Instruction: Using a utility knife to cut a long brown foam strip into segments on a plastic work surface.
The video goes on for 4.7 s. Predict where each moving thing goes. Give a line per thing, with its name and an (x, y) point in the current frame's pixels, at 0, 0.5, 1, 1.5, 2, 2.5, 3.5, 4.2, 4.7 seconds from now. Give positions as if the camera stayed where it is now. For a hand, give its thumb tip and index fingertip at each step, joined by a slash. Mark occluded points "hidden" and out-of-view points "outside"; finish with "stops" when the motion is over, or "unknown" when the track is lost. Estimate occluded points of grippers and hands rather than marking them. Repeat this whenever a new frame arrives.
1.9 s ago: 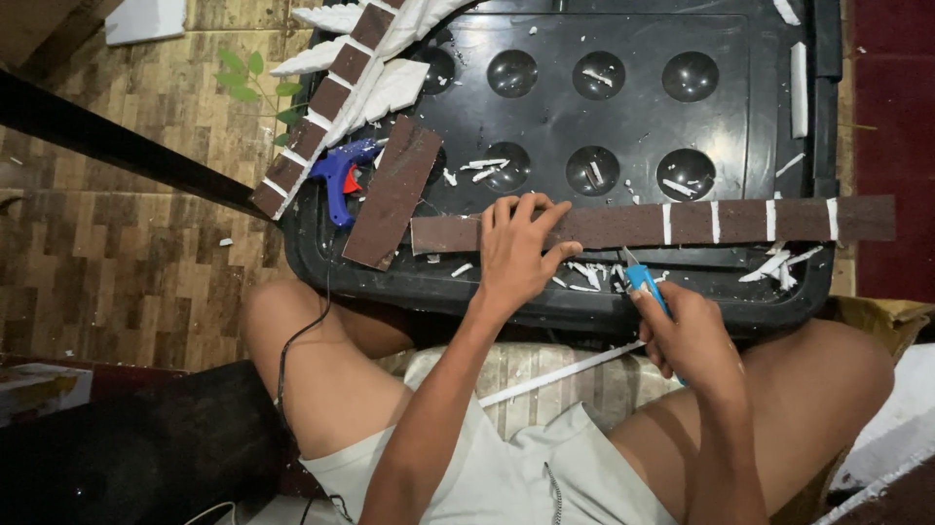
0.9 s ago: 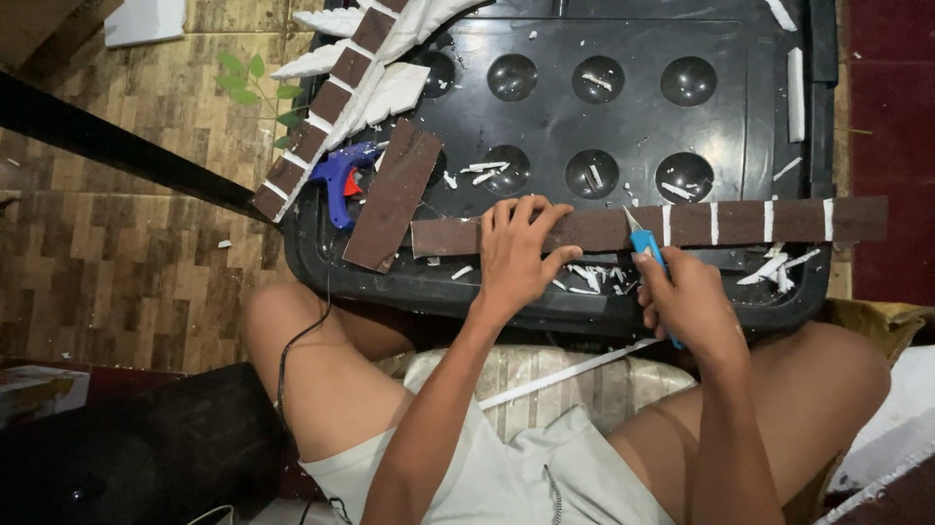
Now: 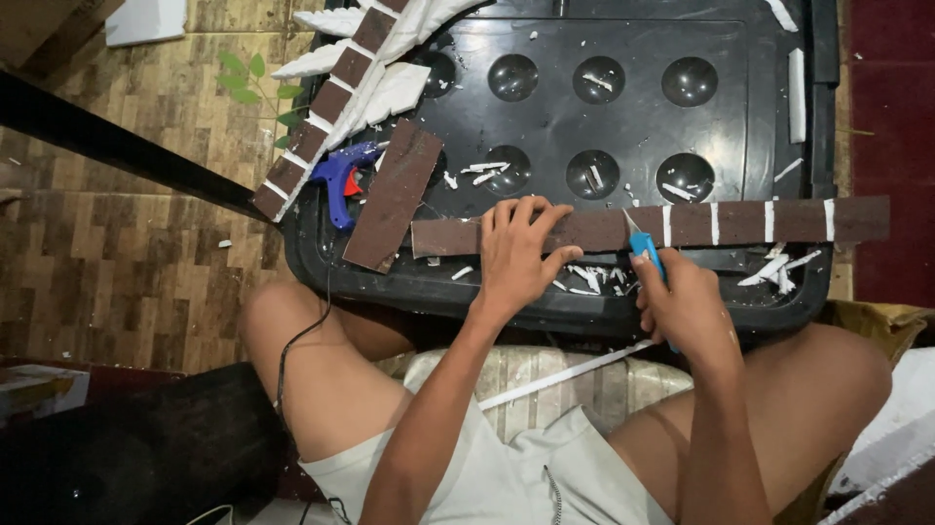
long brown foam strip with white grooves: (652, 226) (654, 226) (652, 226) (653, 227) (653, 225) (715, 240) (757, 286) (674, 231) (649, 236)
blue utility knife: (649, 262) (651, 255) (652, 262) (656, 276) (677, 282) (789, 304) (792, 367) (704, 333) (630, 282)
left hand: (581, 251)/(567, 214) (584, 251)/(568, 214) (583, 252)/(569, 212) (582, 250)/(569, 213) (585, 248)/(568, 211) (605, 291)/(584, 228) (613, 332)/(578, 250) (589, 278)/(567, 225) (579, 271)/(568, 230)
right hand: (638, 261)/(639, 289) (641, 253)/(639, 272) (641, 260)/(641, 288) (643, 274)/(646, 305) (664, 280)/(657, 312) (755, 251)/(786, 264) (789, 301)/(845, 279) (678, 313)/(695, 318) (624, 306)/(632, 259)

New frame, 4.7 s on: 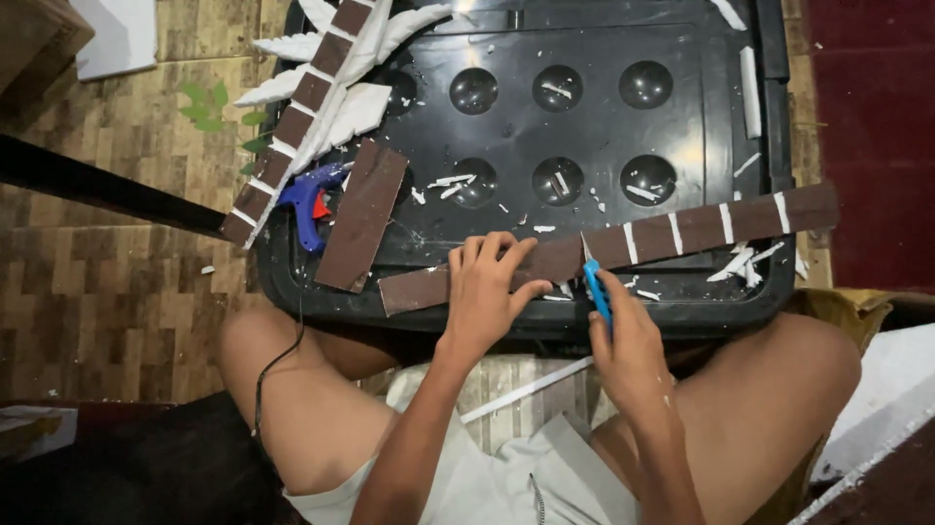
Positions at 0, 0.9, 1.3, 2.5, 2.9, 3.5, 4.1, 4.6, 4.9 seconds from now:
blue utility knife: (599, 293) (592, 298) (591, 293) (590, 297) (593, 303) (596, 307) (601, 317) (607, 324) (616, 331)
right hand: (595, 317)/(599, 269) (583, 317)/(588, 273) (586, 316)/(588, 273) (585, 315)/(590, 278) (587, 319)/(591, 282) (592, 327)/(595, 290) (602, 341)/(603, 305) (607, 349)/(607, 311) (613, 356)/(615, 315)

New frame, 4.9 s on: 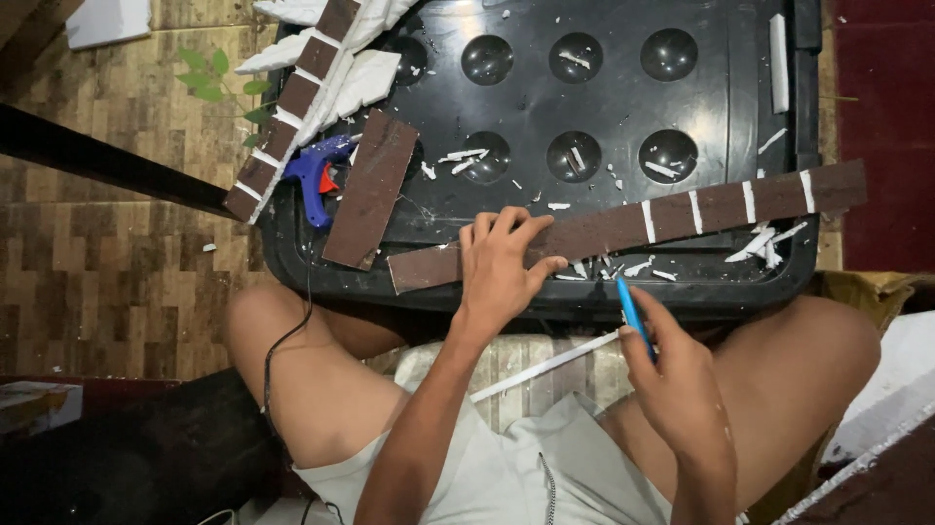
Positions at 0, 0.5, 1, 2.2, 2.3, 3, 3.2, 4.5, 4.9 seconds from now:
blue utility knife: (633, 314) (643, 254) (626, 261) (633, 282) (633, 284) (633, 303) (634, 302) (666, 229) (671, 223)
left hand: (563, 263)/(550, 221) (565, 265)/(550, 226) (560, 263)/(548, 223) (562, 263)/(548, 223) (562, 262)/(547, 222) (563, 262)/(548, 220) (563, 262)/(548, 220) (608, 252)/(600, 238) (598, 220)/(594, 223)
right hand: (629, 338)/(631, 297) (648, 269)/(645, 243) (640, 271)/(629, 247) (647, 299)/(636, 272) (648, 301)/(636, 274) (647, 321)/(634, 288) (647, 320)/(631, 288) (674, 227)/(667, 208) (684, 223)/(672, 204)

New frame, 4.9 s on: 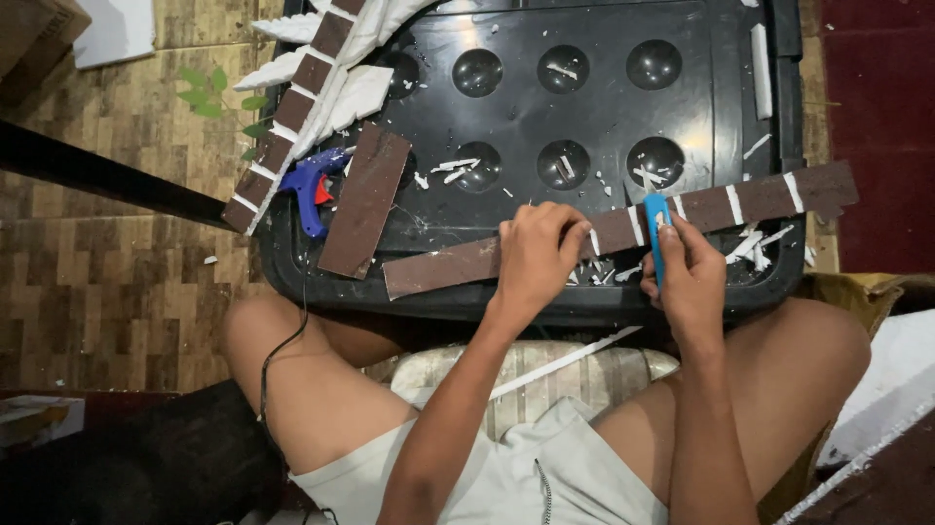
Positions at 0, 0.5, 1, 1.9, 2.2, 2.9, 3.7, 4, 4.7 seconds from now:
left hand: (586, 228)/(582, 231) (586, 227)/(580, 205) (592, 231)/(583, 211) (595, 225)/(584, 212) (594, 233)/(585, 217) (592, 218)/(587, 214) (595, 217)/(587, 215) (592, 212)/(587, 214) (591, 227)/(588, 196)

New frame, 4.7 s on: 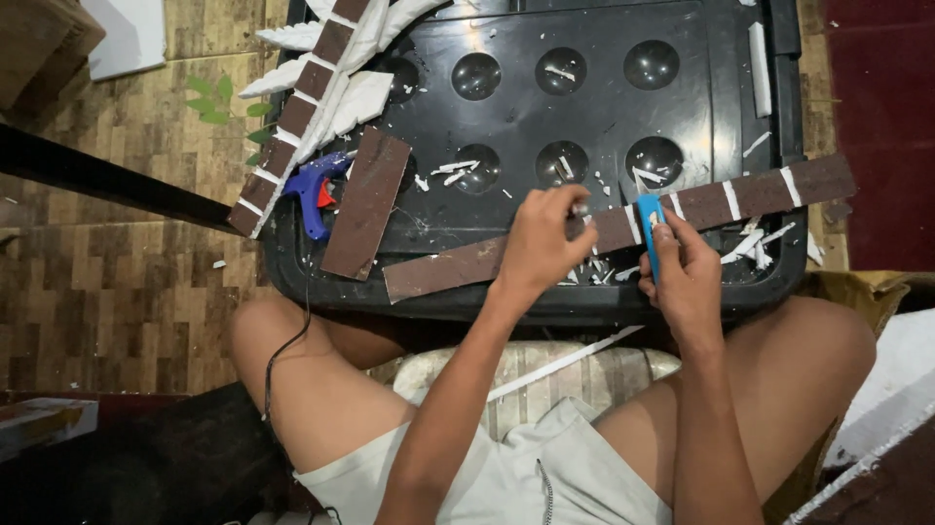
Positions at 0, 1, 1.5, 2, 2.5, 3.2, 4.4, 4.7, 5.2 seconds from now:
long brown foam strip with white grooves: (619, 227) (624, 227) (609, 225) (596, 223) stops
blue utility knife: (653, 230) (655, 231) (678, 222) (609, 273) (604, 272) (603, 270) (608, 286) (609, 298) (608, 283)
left hand: (591, 229)/(587, 197) (569, 200)/(583, 180) (568, 265)/(545, 211) (559, 260)/(551, 216) stops
right hand: (666, 229)/(655, 212) (668, 227)/(658, 210) (679, 233)/(678, 210) (608, 285)/(608, 252) (607, 286)/(604, 252) (604, 286)/(602, 249) (609, 303)/(606, 264) (606, 319)/(607, 277) (609, 299)/(607, 259)

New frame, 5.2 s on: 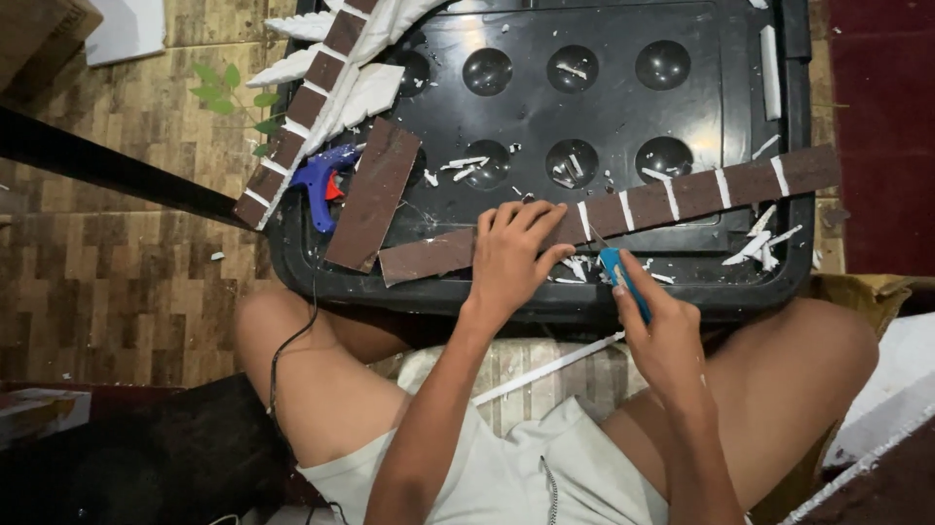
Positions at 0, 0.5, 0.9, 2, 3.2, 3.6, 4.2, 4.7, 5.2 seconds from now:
blue utility knife: (622, 277) (619, 267) (620, 268) (627, 280) (613, 282) (614, 285) (615, 287) (621, 278) (638, 252)
left hand: (573, 248)/(565, 207) (572, 246)/(566, 207) (573, 247)/(565, 207) (574, 248)/(564, 207) (572, 247)/(563, 208) (573, 248)/(562, 207) (574, 248)/(562, 207) (573, 249)/(564, 208) (572, 239)/(588, 217)
right hand: (623, 294)/(621, 254) (617, 283)/(615, 243) (619, 283)/(615, 243) (634, 290)/(633, 255) (617, 292)/(614, 258) (619, 294)/(615, 261) (621, 296)/(618, 261) (626, 291)/(630, 254) (646, 259)/(668, 222)

